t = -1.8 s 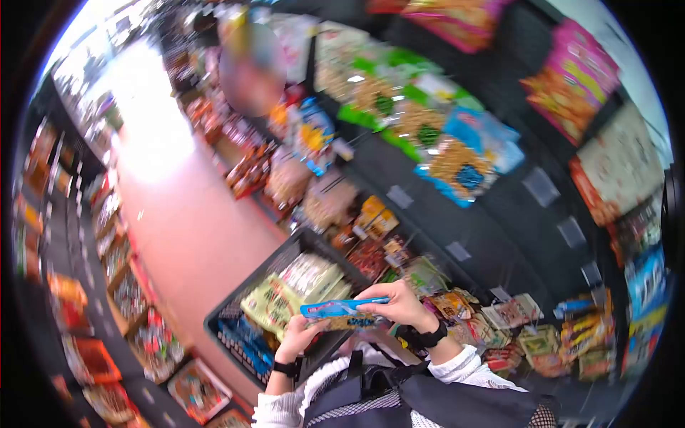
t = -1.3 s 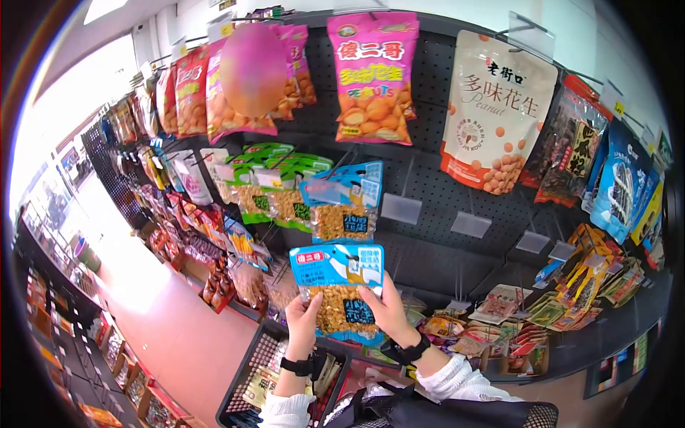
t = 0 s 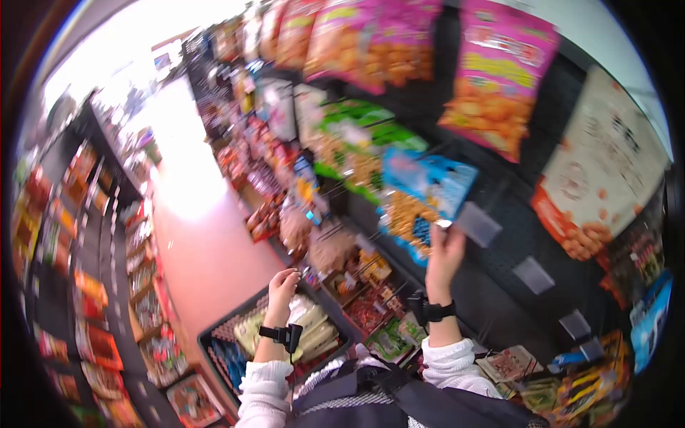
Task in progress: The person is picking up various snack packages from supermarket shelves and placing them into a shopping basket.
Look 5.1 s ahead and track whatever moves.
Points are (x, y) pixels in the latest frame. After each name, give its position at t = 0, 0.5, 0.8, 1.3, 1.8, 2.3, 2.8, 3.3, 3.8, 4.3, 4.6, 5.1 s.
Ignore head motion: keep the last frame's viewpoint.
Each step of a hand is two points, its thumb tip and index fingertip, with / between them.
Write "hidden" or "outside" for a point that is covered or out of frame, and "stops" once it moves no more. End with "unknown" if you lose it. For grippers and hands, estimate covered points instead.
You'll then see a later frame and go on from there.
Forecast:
blue peanut packet: hidden (217, 361) (222, 362) (221, 346) (309, 293) (394, 235) (410, 204) (411, 202) (413, 204) (416, 200) stops
left hand: (295, 271)/(297, 267) (234, 362)/(219, 361) (235, 374)/(225, 369) (234, 372)/(223, 356) (297, 326)/(292, 301) (376, 265)/(369, 228) (388, 229)/(375, 193) (393, 224)/(383, 186) (391, 226)/(379, 190) (395, 217)/(384, 186) (348, 275)/(337, 251) (253, 354)/(233, 353)
right hand: (436, 226)/(445, 218) (270, 358)/(259, 342) (259, 382)/(250, 372) (237, 351)/(243, 339) (323, 299)/(322, 293) (416, 248)/(412, 241) (424, 215)/(419, 207) (424, 211)/(421, 204) (423, 214)/(420, 209) (426, 210)/(424, 205) (415, 256)/(413, 252) (308, 327)/(306, 320)

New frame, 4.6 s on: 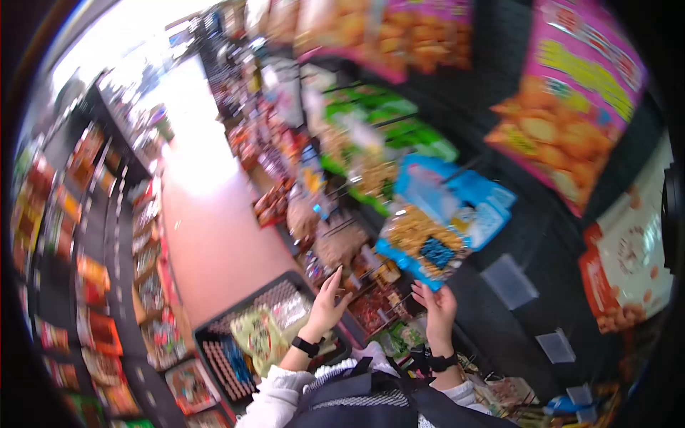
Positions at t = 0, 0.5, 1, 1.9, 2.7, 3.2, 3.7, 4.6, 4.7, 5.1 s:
blue peanut packet: hidden (226, 360) (227, 354) (317, 311) (476, 295) (482, 285) (489, 272) (494, 276) stops
left hand: (348, 292)/(338, 265) (246, 357)/(226, 355) (237, 368)/(236, 367) (314, 359)/(310, 331) (436, 318)/(432, 281) (442, 306)/(442, 269) (455, 291)/(458, 252) (279, 348)/(273, 340) (263, 359)/(252, 352) (247, 372)/(236, 369)
right hand: (426, 284)/(425, 277) (299, 347)/(298, 338) (246, 377)/(248, 369) (327, 330)/(330, 319) (502, 319)/(499, 305) (507, 307)/(506, 291) (512, 286)/(506, 281) (348, 325)/(354, 308) (314, 332)/(314, 318) (257, 368)/(252, 360)

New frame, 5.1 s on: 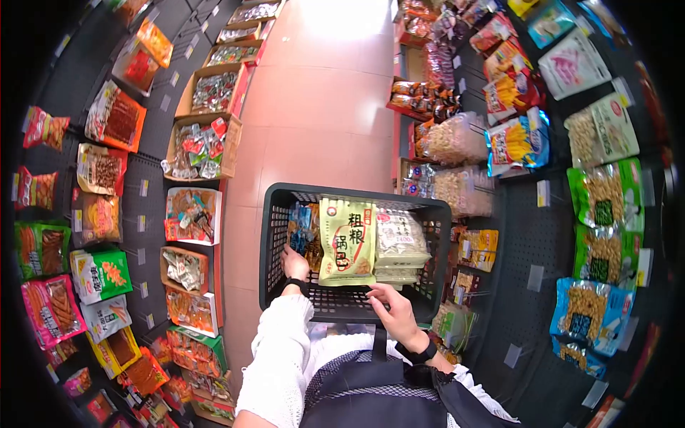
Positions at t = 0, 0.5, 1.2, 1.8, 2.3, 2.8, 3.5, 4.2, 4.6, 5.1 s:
blue peanut packet: (296, 232) (297, 235) (289, 249) (511, 318) (558, 360) (579, 358) (582, 350) (585, 348) (588, 352) (576, 360)
left hand: (297, 253)/(284, 241) (292, 258)/(290, 254) (289, 260)/(287, 260) (469, 364)/(493, 348) (543, 347)/(566, 329) (568, 344)/(589, 328) (570, 338)/(587, 319) (577, 336)/(588, 325) (533, 321)/(538, 313) (324, 269)/(312, 256)
right hand: (375, 297)/(374, 283) (356, 293)/(355, 282) (391, 314)/(389, 303) (501, 323)/(501, 311) (555, 368)/(558, 360) (576, 371)/(581, 364) (582, 370)/(586, 359) (578, 362)/(581, 359) (575, 360)/(577, 358) (498, 344)/(509, 335)

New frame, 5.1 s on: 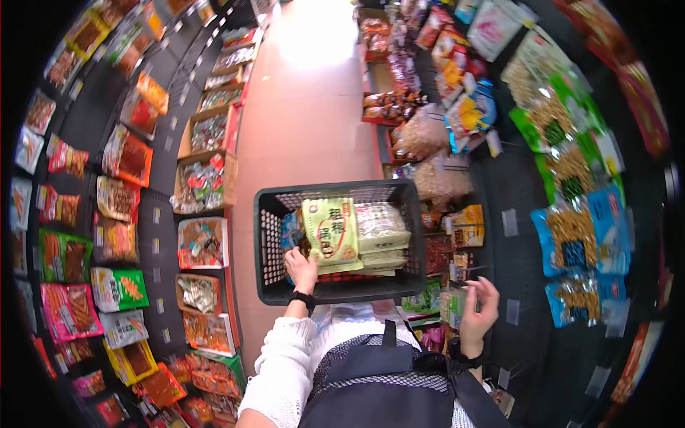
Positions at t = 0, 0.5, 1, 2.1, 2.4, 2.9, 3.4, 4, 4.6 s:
blue peanut packet: (290, 235) (289, 240) (283, 231) (568, 302) (583, 288) (591, 288) (583, 297) stops
left hand: (308, 255)/(296, 245) (299, 261)/(285, 254) (291, 242)/(286, 231) (557, 297)/(557, 291) (573, 288)/(576, 280) (584, 280)/(588, 269) (504, 268)/(504, 267) (299, 243)/(288, 241) (293, 240)/(287, 236)
right hand: (472, 286)/(481, 275) (320, 291)/(314, 277) (319, 280)/(322, 245) (570, 329)/(574, 315) (581, 319)/(584, 304) (592, 314)/(591, 300) (552, 309)/(553, 301) (414, 280)/(411, 272) (360, 267)/(358, 259)

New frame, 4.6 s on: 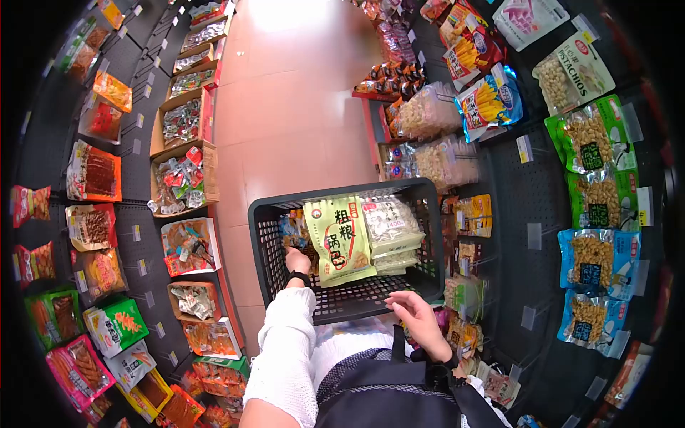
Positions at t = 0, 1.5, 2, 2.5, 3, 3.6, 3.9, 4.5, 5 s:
blue peanut packet: (294, 231) (592, 323) (594, 317) stops
yellow peanut packet: hidden hidden hidden hidden (302, 242) (296, 236) (294, 233) (305, 266) (523, 285)
left hand: (298, 251)/(291, 246) (581, 331)/(598, 306) (585, 320)/(602, 296) (544, 299)/(552, 281) (318, 265)/(312, 259) (313, 262)/(293, 248) (302, 259)/(288, 247) (303, 277)/(299, 281) (488, 319)/(497, 306)
right hand: (395, 304)/(392, 294) (595, 346)/(598, 334) (601, 341)/(603, 329) (593, 330)/(592, 324) (511, 298)/(514, 289) (411, 273)/(407, 266) (410, 275)/(406, 267) (434, 315)/(430, 306) (507, 323)/(527, 285)

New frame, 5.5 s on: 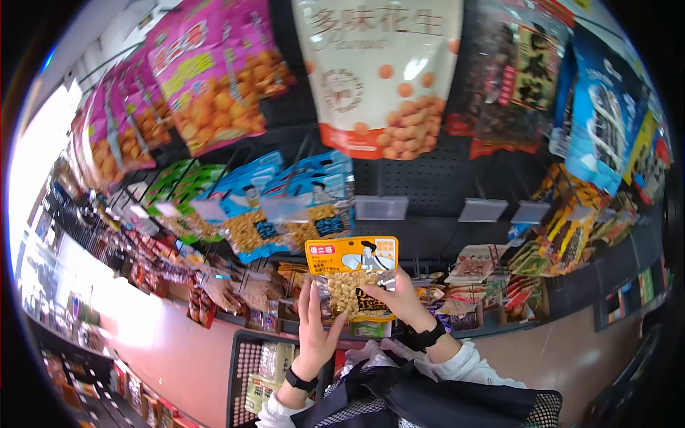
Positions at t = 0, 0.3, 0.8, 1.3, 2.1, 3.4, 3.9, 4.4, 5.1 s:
yellow peanut packet: (353, 280) (374, 248) (372, 238) (393, 210) (384, 195) stops
yellow peanut packet: hidden hidden hidden hidden outside outside (285, 331) (381, 262) (377, 251)
left hand: (341, 312)/(316, 282) (369, 278)/(345, 246) (363, 263)/(338, 234) (348, 302)/(325, 283) outside outside (293, 351)/(292, 344) (355, 277)/(337, 247) (367, 273)/(339, 250)
right hand: (363, 285)/(367, 260) (394, 253)/(401, 225) (396, 238)/(398, 211) (407, 226)/(406, 214) (283, 386)/(281, 382) (302, 404)/(297, 400) (312, 358)/(291, 330) (396, 276)/(397, 263) (406, 260)/(401, 238)

